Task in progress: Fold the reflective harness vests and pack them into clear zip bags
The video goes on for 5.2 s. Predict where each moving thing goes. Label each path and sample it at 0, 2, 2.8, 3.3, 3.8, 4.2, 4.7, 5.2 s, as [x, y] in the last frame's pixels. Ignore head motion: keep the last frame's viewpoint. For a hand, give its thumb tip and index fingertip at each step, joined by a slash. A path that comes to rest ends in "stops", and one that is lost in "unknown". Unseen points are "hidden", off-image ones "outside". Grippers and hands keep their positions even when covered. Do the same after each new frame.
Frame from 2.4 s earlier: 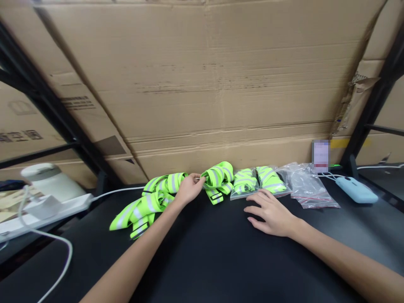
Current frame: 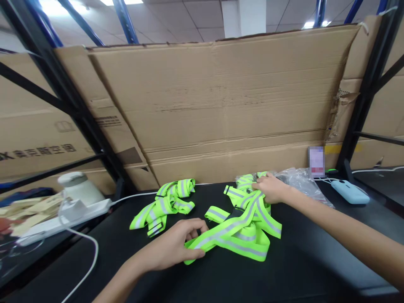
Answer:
neon green reflective harness vest with black buckle: [240, 226] [239, 221] [240, 207] [250, 203] [229, 195] [239, 153] [241, 162] [239, 148]
right hand: [264, 196]/[255, 192] [233, 207]/[227, 202] [282, 232]/[263, 224] [239, 223]/[235, 218] [229, 170]/[228, 167] [257, 126]/[259, 124] [253, 136]/[248, 132] [256, 141]/[251, 140]

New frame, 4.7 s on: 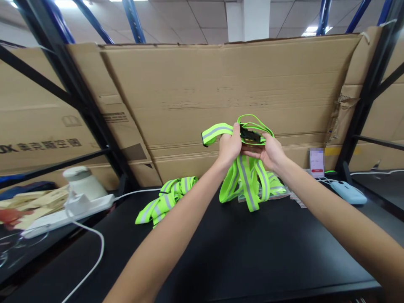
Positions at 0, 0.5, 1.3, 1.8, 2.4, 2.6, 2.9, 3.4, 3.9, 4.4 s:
neon green reflective harness vest with black buckle: [246, 160] [244, 147] [245, 220] [242, 222] [240, 224] [239, 225] [246, 222] [246, 226] [245, 228] [244, 228]
right hand: [259, 135]/[254, 132] [262, 140]/[256, 139] [287, 218]/[285, 213] [308, 206]/[300, 208] [267, 269]/[252, 241] [286, 237]/[280, 217] [308, 224]/[302, 211] [302, 235]/[303, 219] [298, 234]/[300, 217] [229, 182]/[230, 179]

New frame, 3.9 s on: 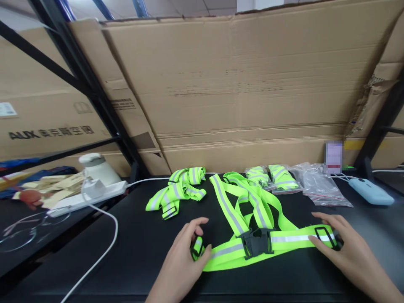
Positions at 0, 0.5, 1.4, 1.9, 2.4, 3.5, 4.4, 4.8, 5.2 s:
neon green reflective harness vest with black buckle: [254, 222] [252, 222] [251, 199] [253, 200] [252, 202] [253, 204] [260, 205] [259, 204] [257, 203]
left hand: [208, 244]/[206, 223] [225, 180]/[217, 176] [222, 147]/[218, 148] [243, 158]/[230, 147] [221, 195]/[207, 204] [194, 238]/[215, 221] [270, 214]/[270, 212] [275, 214]/[272, 215] [272, 217]/[268, 223]
right hand: [311, 233]/[313, 215] [237, 175]/[238, 171] [268, 148]/[269, 148] [275, 154]/[278, 153] [299, 218]/[302, 210] [306, 209]/[293, 205] [285, 208]/[280, 213] [279, 198]/[275, 205] [273, 212]/[269, 217]

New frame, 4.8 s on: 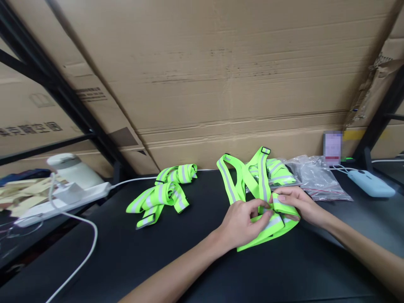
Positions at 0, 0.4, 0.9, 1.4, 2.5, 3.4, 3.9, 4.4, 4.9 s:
neon green reflective harness vest with black buckle: [254, 204] [252, 202] [253, 201] [253, 202] [249, 206] [249, 204] [247, 205] [245, 205] [247, 209]
left hand: [272, 215]/[268, 215] [268, 218]/[264, 223] [270, 217]/[254, 224] [258, 219]/[244, 225] [243, 227]/[228, 234] [241, 239]/[248, 227] [235, 221]/[241, 223] [242, 241]/[244, 219] [245, 234]/[238, 228]
right hand: [276, 198]/[271, 204] [269, 215]/[265, 219] [264, 217]/[260, 217] [265, 212]/[265, 218] [269, 247]/[254, 231] [272, 244]/[255, 228] [275, 237]/[253, 220] [269, 229]/[257, 222] [268, 227]/[262, 218]

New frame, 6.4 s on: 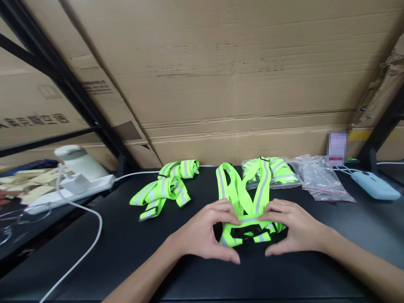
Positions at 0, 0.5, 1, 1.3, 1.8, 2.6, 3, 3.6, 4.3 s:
neon green reflective harness vest with black buckle: [246, 214] [245, 214] [250, 220] [251, 222] [252, 224] [251, 224] [252, 222] [249, 216] [248, 221]
left hand: [240, 262]/[243, 230] [238, 233]/[238, 224] [238, 232]/[236, 220] [240, 229]/[240, 220] [242, 229]/[245, 223] [246, 262]/[248, 232] [243, 255]/[246, 231] [240, 231]/[244, 222] [239, 210]/[234, 221]
right hand: [265, 254]/[257, 224] [263, 221]/[261, 213] [261, 216]/[258, 208] [263, 219]/[261, 222] [262, 219]/[268, 227] [263, 224]/[256, 224] [273, 214]/[268, 213] [266, 237]/[262, 217] [262, 220]/[261, 209]

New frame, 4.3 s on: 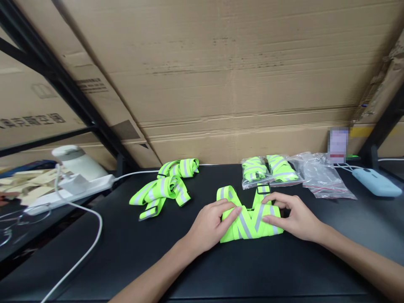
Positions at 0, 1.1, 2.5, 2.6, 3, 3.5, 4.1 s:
neon green reflective harness vest with black buckle: [249, 219] [254, 220] [255, 218] [255, 218] [255, 225] [261, 214] [266, 201]
left hand: [240, 208]/[235, 220] [240, 212]/[242, 215] [244, 213]/[238, 203] [245, 214]/[242, 203] [247, 219]/[238, 214] [251, 210]/[245, 202] [251, 205]/[262, 197]
right hand: [263, 218]/[262, 207] [263, 233]/[259, 211] [265, 207]/[266, 202] [266, 208]/[267, 207] [265, 212]/[271, 216] [270, 206]/[267, 197] [277, 205]/[266, 190]

